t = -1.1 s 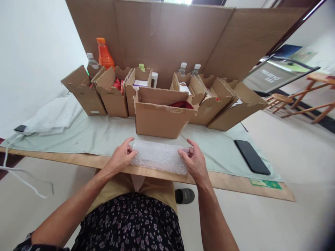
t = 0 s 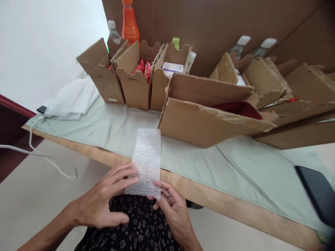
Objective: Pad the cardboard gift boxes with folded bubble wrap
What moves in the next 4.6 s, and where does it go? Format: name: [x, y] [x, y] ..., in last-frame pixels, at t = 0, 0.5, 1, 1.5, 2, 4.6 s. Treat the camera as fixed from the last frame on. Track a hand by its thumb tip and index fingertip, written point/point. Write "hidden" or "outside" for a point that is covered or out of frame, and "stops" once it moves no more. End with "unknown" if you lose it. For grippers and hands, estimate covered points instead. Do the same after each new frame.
bubble wrap sheet: [146, 162] [143, 153] [142, 151] [143, 150] [146, 152] [203, 125]
left hand: [127, 207]/[141, 183] [130, 167]/[136, 159] [129, 174]/[136, 165] [132, 154]/[137, 151] [134, 153]/[138, 147] unknown
right hand: [155, 193]/[152, 184] [158, 197]/[148, 188] [150, 174]/[143, 170] [153, 166]/[148, 161] [154, 159]/[151, 155] [225, 126]/[217, 132]

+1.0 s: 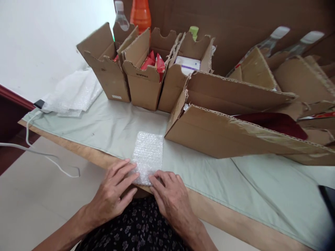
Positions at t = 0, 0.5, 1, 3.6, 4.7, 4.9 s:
bubble wrap sheet: [148, 158] [149, 157] [153, 160] [225, 135] [234, 131] [234, 131]
cardboard box with maroon pouch: [238, 122] [238, 122] [238, 122] hidden [226, 127] [222, 128]
left hand: [132, 183]/[141, 175] [137, 161]/[142, 158] [138, 160]/[144, 153] unknown
right hand: [156, 185]/[148, 179] [161, 178]/[156, 171] [162, 170]/[158, 163] [254, 139]/[243, 145] outside [255, 156]/[252, 146]

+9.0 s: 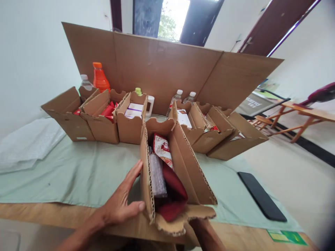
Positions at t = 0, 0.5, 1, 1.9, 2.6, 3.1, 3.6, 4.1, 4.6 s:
cardboard box with maroon pouch: [170, 176] [161, 149] [159, 143] [163, 123] [161, 116] stops
cardboard box with tissue packs: [131, 117] [131, 117] [131, 117] [131, 117] [131, 117] [130, 119] [155, 177] [167, 167] [172, 150]
left hand: [142, 206]/[142, 165] [134, 178]/[134, 156] [140, 173]/[138, 173] [154, 156]/[144, 140] [114, 193]/[121, 181] [109, 193]/[114, 184] [103, 191]/[99, 171] [135, 182]/[131, 173] [141, 169]/[138, 156]

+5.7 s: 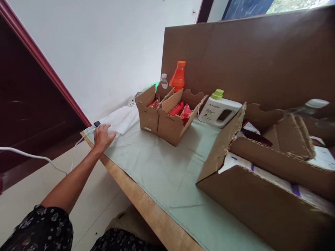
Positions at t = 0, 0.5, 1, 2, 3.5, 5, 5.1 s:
bubble wrap sheet: hidden [113, 124] [136, 171] [229, 250] outside outside outside
left hand: [116, 130]/[113, 125] [115, 130]/[112, 126] [152, 174]/[148, 180] [194, 244]/[211, 238] [190, 207]/[189, 194] [185, 209]/[185, 186] [181, 215]/[185, 205]

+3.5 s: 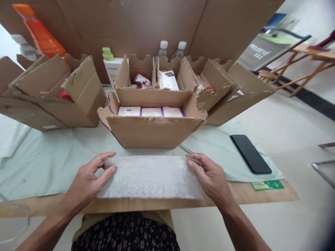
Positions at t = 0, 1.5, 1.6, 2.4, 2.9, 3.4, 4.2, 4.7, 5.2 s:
cardboard box with tissue packs: [151, 121] [151, 121] [151, 121] [151, 121] [151, 121] [151, 121] [151, 121] [157, 151] [153, 145]
bubble wrap sheet: [151, 177] [150, 174] [152, 174] [155, 106] [154, 115] [110, 77] stops
left hand: [111, 166]/[112, 157] [112, 170]/[109, 153] [111, 177]/[115, 167] [105, 97]/[109, 105] [117, 111]/[118, 116] [87, 115]/[88, 105] [116, 134]/[105, 111] [114, 174]/[104, 147] [117, 174]/[98, 142]
right hand: [190, 161]/[187, 159] [182, 170]/[184, 153] [183, 178]/[181, 163] [192, 101]/[192, 109] [185, 117]/[186, 119] [220, 103]/[209, 111] [207, 121]/[203, 108] [193, 164]/[199, 140] [193, 151]/[197, 131]

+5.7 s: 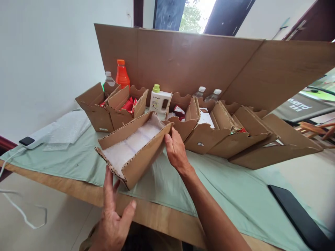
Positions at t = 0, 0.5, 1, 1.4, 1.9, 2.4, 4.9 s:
cardboard box with tissue packs: [135, 150] [137, 138] [153, 118] [156, 113] stops
cardboard box with red packets: [126, 106] [126, 106] [126, 106] [126, 106] [126, 106] [128, 132] [198, 147]
left hand: [130, 194]/[108, 170] [141, 194]/[127, 167] [163, 153]/[151, 132] [164, 146]/[154, 128] [113, 172]/[117, 164] [102, 170]/[89, 156] unknown
right hand: [165, 134]/[164, 124] [157, 138]/[157, 128] [164, 143]/[159, 141] [164, 143]/[159, 142] [132, 128]/[132, 113] [143, 148]/[138, 149] [192, 208]/[190, 188]

